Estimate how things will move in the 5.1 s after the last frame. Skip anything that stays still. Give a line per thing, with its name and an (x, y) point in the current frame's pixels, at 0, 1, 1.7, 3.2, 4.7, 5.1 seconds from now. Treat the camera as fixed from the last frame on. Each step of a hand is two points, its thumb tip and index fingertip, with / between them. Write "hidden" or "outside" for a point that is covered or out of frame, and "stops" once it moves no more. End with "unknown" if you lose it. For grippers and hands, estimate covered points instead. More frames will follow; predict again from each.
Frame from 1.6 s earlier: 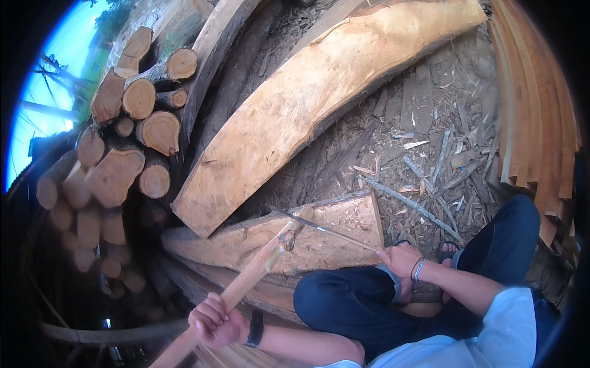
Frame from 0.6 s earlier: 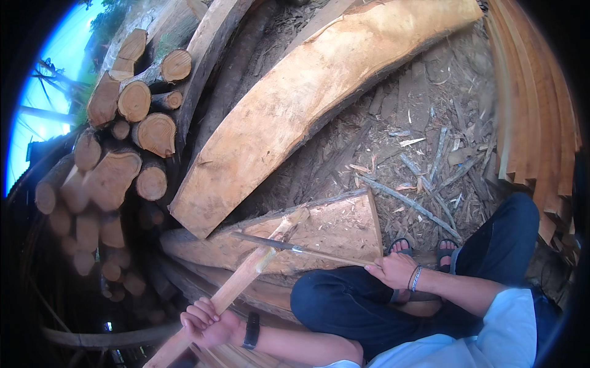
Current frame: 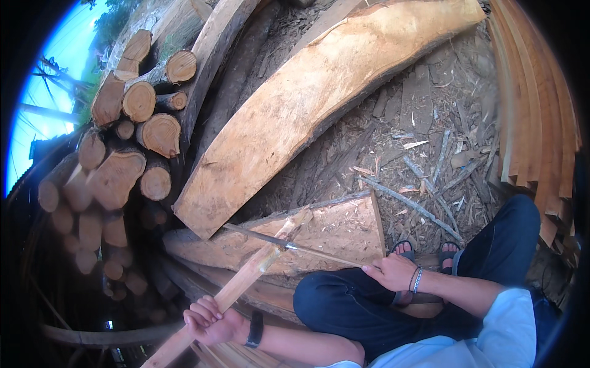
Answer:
long-handled knife: (320, 254) (332, 242) (351, 238) (344, 239) (349, 238) (347, 243)
left hand: (185, 318)/(204, 326) (192, 323)/(209, 330) (196, 321)/(213, 329) (203, 321)/(218, 328) (202, 318)/(218, 326) (200, 318)/(216, 326)
right hand: (366, 268)/(379, 274) (372, 260)/(385, 266) (377, 258)/(390, 265) (373, 257)/(386, 267) (374, 256)/(381, 270) (381, 264)/(386, 257)

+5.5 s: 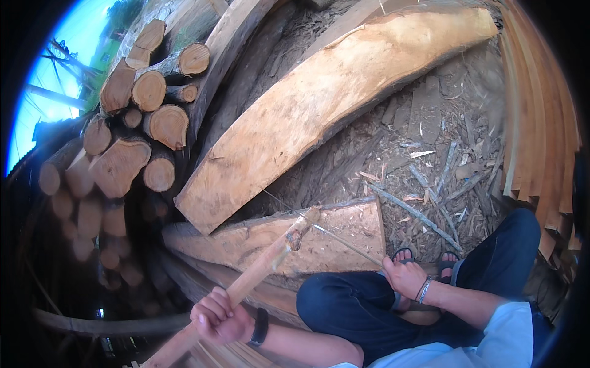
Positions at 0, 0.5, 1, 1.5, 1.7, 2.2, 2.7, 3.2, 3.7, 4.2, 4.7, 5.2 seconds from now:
long-handled knife: (346, 244) (354, 245) (357, 255) (340, 256) (327, 265) (339, 251) (339, 250) (339, 245) (326, 268) (348, 239) (350, 242) (343, 241)
right hand: (391, 270)/(392, 263) (394, 267)/(393, 262) (377, 273)/(381, 274) (379, 271)/(388, 270) (375, 273)/(385, 275) (377, 267)/(390, 271) (379, 269)/(393, 276) (380, 260)/(393, 272) (374, 280)/(386, 283) (379, 259)/(390, 269) stops

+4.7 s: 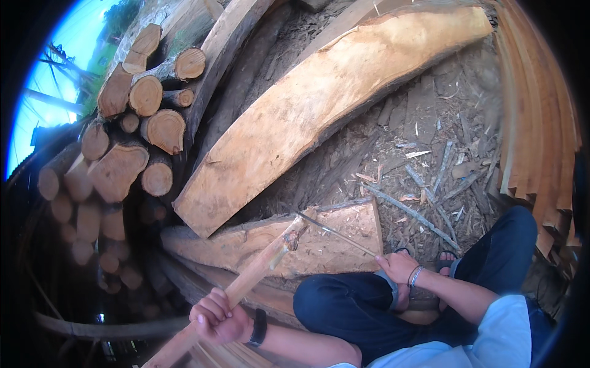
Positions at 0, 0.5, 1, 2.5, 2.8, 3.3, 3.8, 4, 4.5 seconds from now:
long-handled knife: (350, 242) (343, 241) (351, 243) (350, 244) (356, 245) (358, 238) (347, 252) (345, 237) (340, 251)
right hand: (379, 258)/(390, 267) (379, 261)/(391, 271) (380, 258)/(394, 270) (390, 265)/(390, 259) (393, 267)/(392, 262) (379, 263)/(385, 257) (385, 277)/(386, 268) (380, 267)/(384, 260) (376, 268)/(387, 271)

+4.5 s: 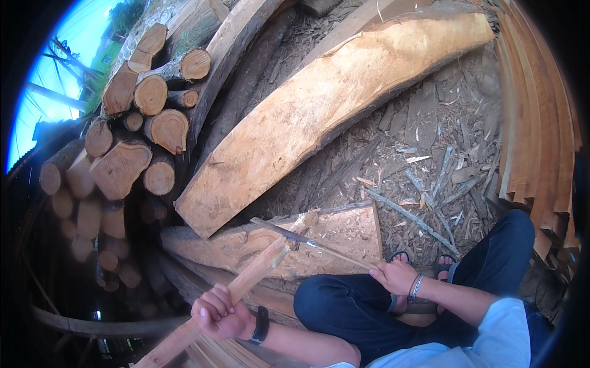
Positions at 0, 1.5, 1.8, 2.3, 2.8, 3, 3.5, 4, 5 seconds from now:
peeled wooden pole: (232, 293) (238, 290) (240, 289) (245, 288) (242, 290) (240, 290) (232, 295) stops
long-handled knife: (337, 254) (333, 257) (345, 243) (345, 243) (338, 250) (334, 253) (334, 258) (336, 258) (340, 258)
left hand: (201, 309)/(217, 319) (203, 311)/(218, 320) (206, 311)/(220, 319) (217, 313)/(226, 321) (214, 314)/(224, 322) (210, 313)/(222, 322) (198, 313)/(214, 321) stops
right hand: (373, 271)/(383, 274) (369, 271)/(383, 277) (375, 258)/(389, 266) (377, 259)/(391, 266) (374, 266)/(387, 274) (370, 270)/(382, 280) (368, 273)/(380, 279) (370, 271)/(378, 279) (370, 277)/(386, 278)

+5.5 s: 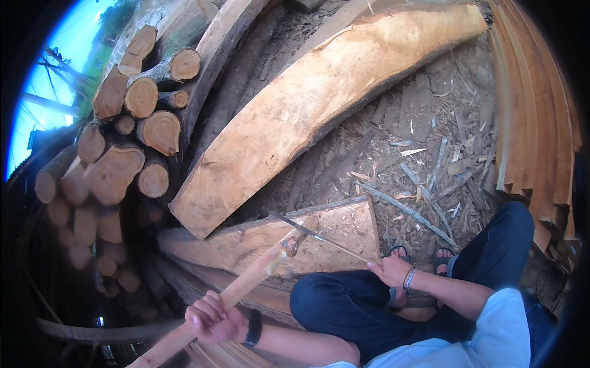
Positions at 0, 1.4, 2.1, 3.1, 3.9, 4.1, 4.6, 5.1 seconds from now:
long-handled knife: (343, 249) (332, 255) (345, 242) (348, 242) (344, 250) (349, 243) stops

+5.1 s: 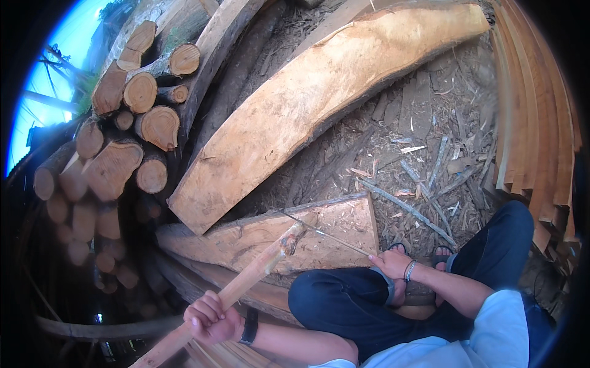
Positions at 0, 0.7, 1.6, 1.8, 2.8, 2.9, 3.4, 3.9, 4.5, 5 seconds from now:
long-handled knife: (343, 242) (334, 250) (338, 250) (340, 244) (341, 244) (322, 263) (331, 252) (340, 247) (329, 254) (330, 252)
left hand: (193, 318)/(208, 326) (194, 325)/(208, 332) (203, 328)/(212, 332) (201, 326)/(211, 331) (194, 323)/(208, 328) (193, 323)/(207, 329) unknown
right hand: (372, 257)/(380, 267) (368, 263)/(379, 271) (367, 269)/(381, 272) (370, 261)/(382, 267) (369, 261)/(383, 268) (364, 269)/(379, 274) (367, 264)/(380, 270) stops

